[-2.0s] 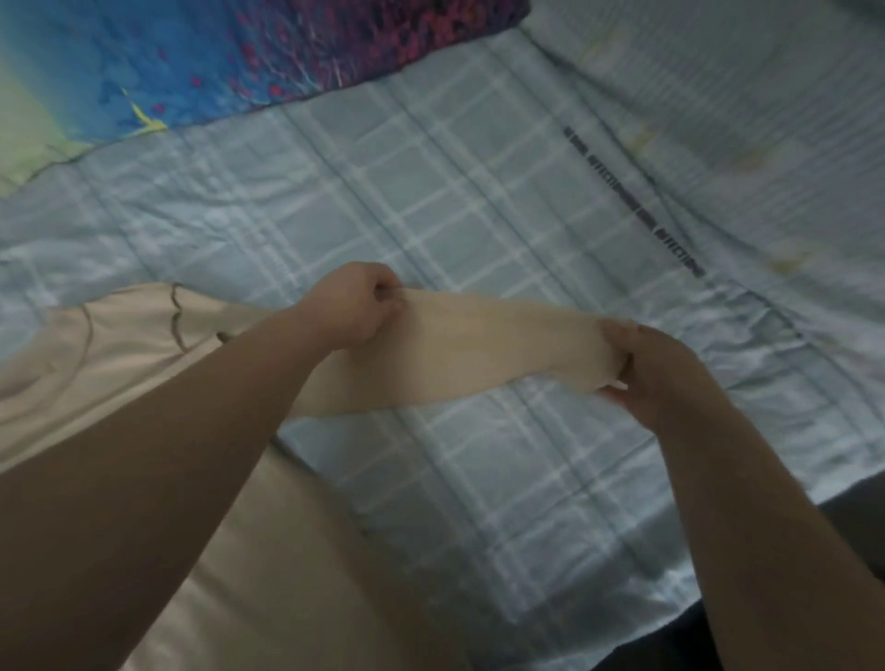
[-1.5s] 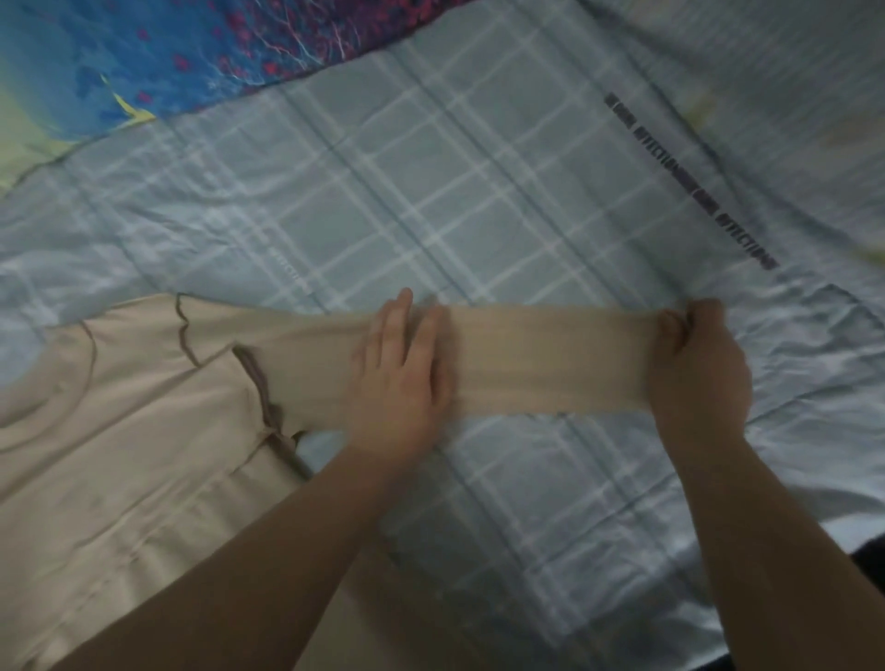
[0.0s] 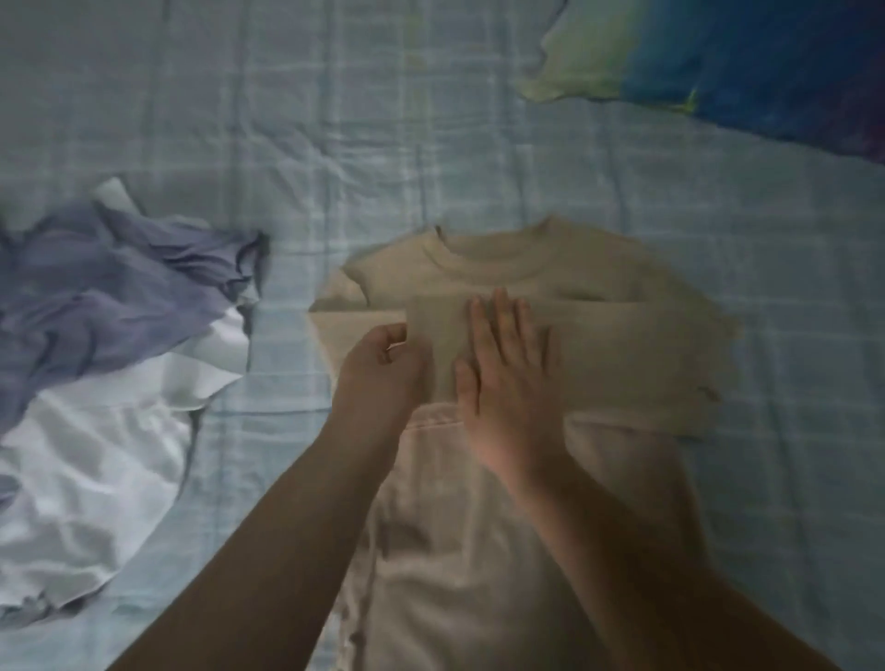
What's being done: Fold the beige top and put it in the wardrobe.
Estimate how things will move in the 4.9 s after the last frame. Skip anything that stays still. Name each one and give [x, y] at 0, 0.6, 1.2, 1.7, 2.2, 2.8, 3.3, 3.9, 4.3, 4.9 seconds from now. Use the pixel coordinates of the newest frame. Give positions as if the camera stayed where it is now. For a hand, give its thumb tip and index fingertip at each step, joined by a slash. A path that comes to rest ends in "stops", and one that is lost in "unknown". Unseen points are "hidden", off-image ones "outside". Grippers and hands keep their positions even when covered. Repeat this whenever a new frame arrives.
beige long-sleeved top: [498, 484] [490, 456] [500, 481] [515, 484] [523, 502] outside outside outside [505, 478] [502, 436]
left hand: [426, 344]/[432, 335] [319, 390]/[306, 365] [424, 392]/[414, 346] [394, 602]/[373, 534] outside outside outside outside [296, 378]/[303, 381] [363, 358]/[345, 320]
right hand: [464, 361]/[479, 308] [375, 381]/[385, 335] [583, 387]/[598, 339] [666, 608]/[679, 545] outside outside outside outside [723, 351]/[722, 355] [667, 328]/[679, 305]

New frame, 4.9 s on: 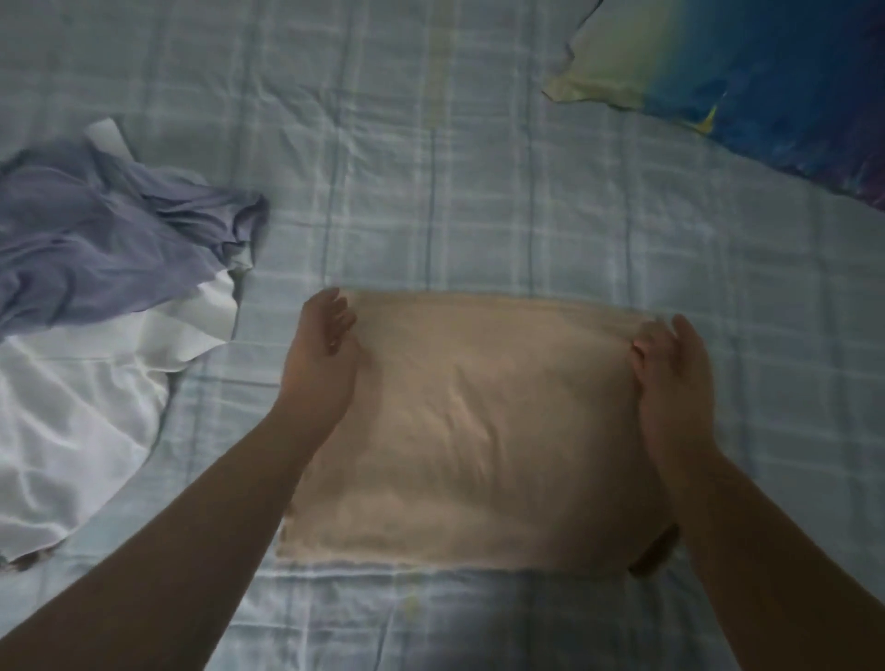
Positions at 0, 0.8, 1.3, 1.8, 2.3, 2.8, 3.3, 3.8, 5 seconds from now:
beige long-sleeved top: [484, 429] [488, 424] [491, 429] [486, 425] [435, 443] [368, 425] [359, 429] [380, 420] [364, 488]
left hand: [354, 338]/[339, 298] [368, 466]/[366, 413] [631, 434]/[623, 408] [655, 384]/[646, 343] [474, 338]/[504, 308] [287, 363]/[296, 321] [296, 464]/[321, 412] [325, 555]/[330, 480] [278, 533]/[282, 542]
right hand: [656, 340]/[669, 320] [616, 493]/[637, 443] [653, 510]/[655, 500] [642, 516]/[659, 527] [463, 532]/[477, 510] [273, 534]/[284, 500] [413, 531]/[399, 490] [411, 557]/[416, 483] [463, 517]/[474, 528]

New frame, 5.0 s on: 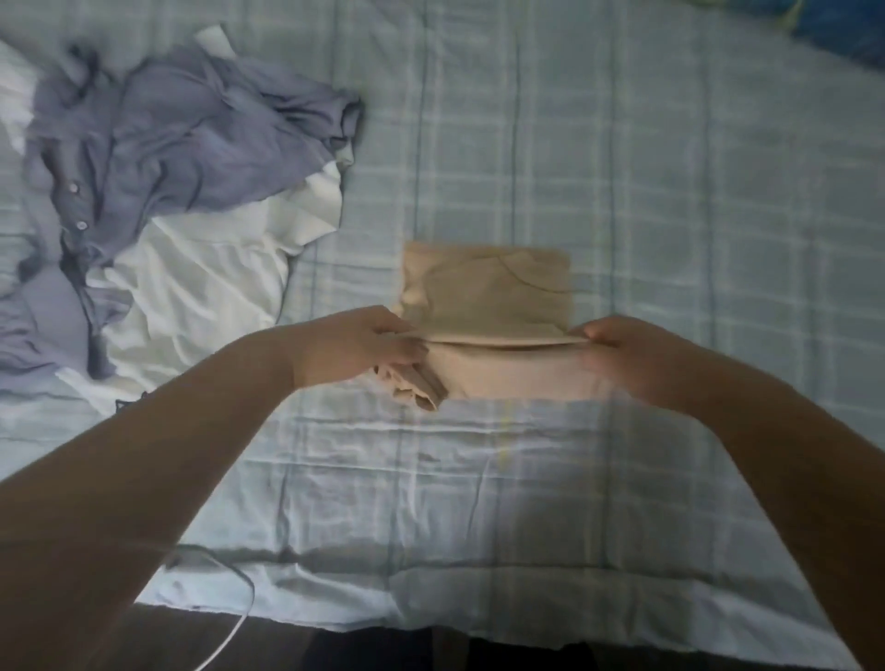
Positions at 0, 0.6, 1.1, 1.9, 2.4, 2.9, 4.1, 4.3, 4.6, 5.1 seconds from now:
beige long-sleeved top: [487, 325] [492, 283] [487, 304] [487, 311] [490, 309] [542, 313] hidden hidden hidden hidden
left hand: [424, 350]/[417, 370] [433, 265]/[419, 282] [403, 300]/[399, 277] [455, 306]/[438, 266] [426, 270]/[386, 302] [453, 258]/[444, 291] unknown
right hand: [573, 350]/[577, 368] [591, 222]/[545, 250] [556, 290]/[573, 292] [519, 312]/[541, 271] [557, 276]/[570, 306] [647, 260]/[633, 300] unknown

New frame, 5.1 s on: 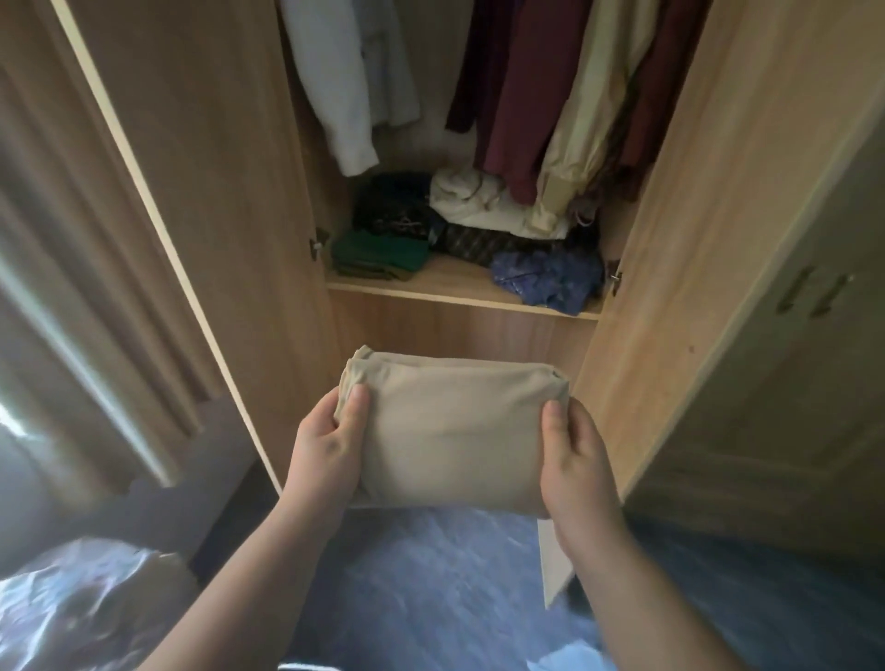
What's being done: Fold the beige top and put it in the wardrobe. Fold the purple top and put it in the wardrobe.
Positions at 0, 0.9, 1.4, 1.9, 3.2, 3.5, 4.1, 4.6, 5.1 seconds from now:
beige long-sleeved top: [455, 433] [452, 264] [453, 263] [455, 276] hidden hidden hidden hidden hidden
left hand: [358, 385]/[374, 385] [420, 245]/[418, 255] [431, 257]/[426, 248] [449, 272]/[448, 271] outside outside unknown
right hand: [555, 399]/[537, 394] [488, 254]/[494, 255] [481, 259]/[483, 248] [464, 274]/[472, 265] outside unknown

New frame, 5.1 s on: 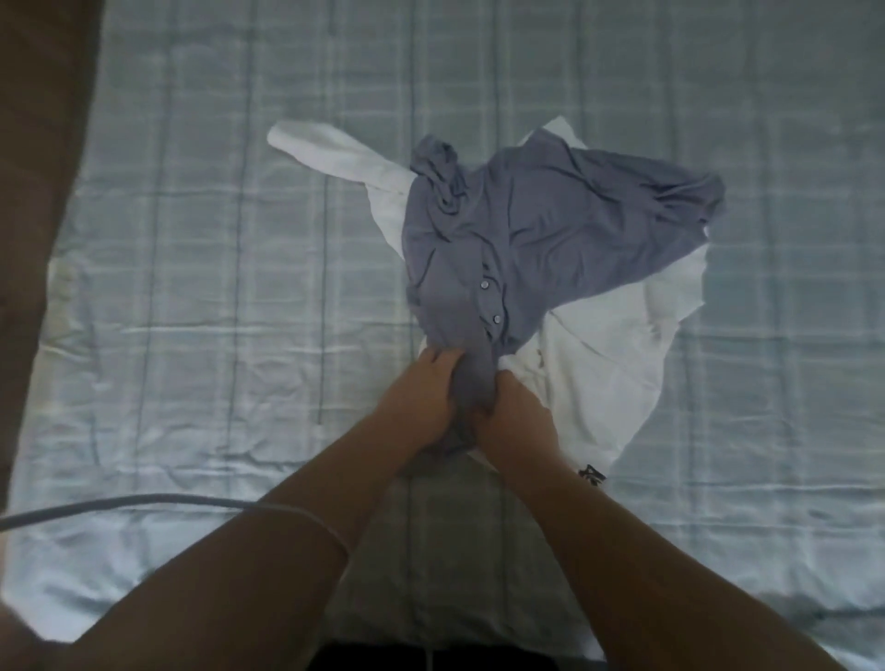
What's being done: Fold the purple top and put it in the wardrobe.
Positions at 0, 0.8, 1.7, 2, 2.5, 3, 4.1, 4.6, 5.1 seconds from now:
left hand: [451, 394]/[456, 352] outside unknown
right hand: [477, 404]/[488, 395] [522, 646]/outside unknown

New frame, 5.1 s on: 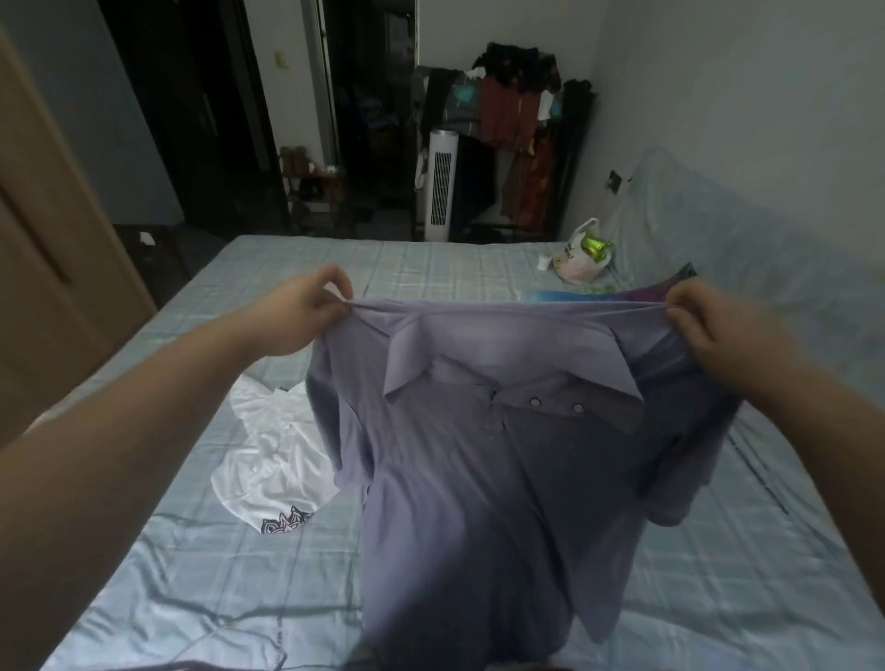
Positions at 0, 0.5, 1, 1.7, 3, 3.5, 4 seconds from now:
purple polo top: [498, 477] [478, 462] [542, 440] [523, 436] [506, 459] [511, 483] [504, 476]
left hand: [345, 304]/[352, 304] [381, 273]/[385, 288] [389, 250]/[386, 269] [443, 337]/[443, 339] [485, 417]/[485, 404] [487, 414]/[485, 401] [424, 431]/[422, 412]
right hand: [668, 312]/[670, 317] [729, 296]/[711, 313] [832, 269]/[828, 292] [609, 341]/[612, 350] [517, 416]/[516, 401] [519, 417]/[518, 403] [475, 431]/[474, 413]

